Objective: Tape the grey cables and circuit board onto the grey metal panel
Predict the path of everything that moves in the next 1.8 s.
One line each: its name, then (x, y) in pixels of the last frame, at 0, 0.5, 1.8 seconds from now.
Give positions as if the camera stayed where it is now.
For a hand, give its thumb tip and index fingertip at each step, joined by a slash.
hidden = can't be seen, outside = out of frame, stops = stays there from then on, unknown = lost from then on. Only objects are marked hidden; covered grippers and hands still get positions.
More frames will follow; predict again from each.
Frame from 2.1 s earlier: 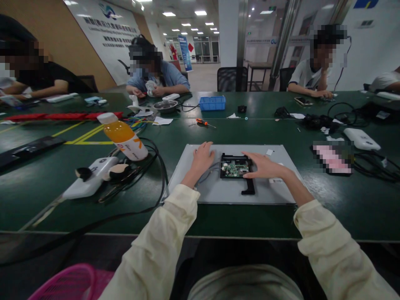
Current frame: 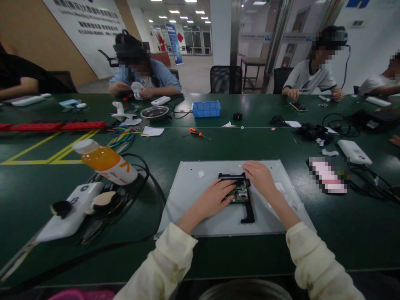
small piece of white tape: (243, 168) (238, 175) (238, 175)
right hand: (245, 170)/(240, 169) (240, 177)/(235, 177) (239, 176)/(235, 177)

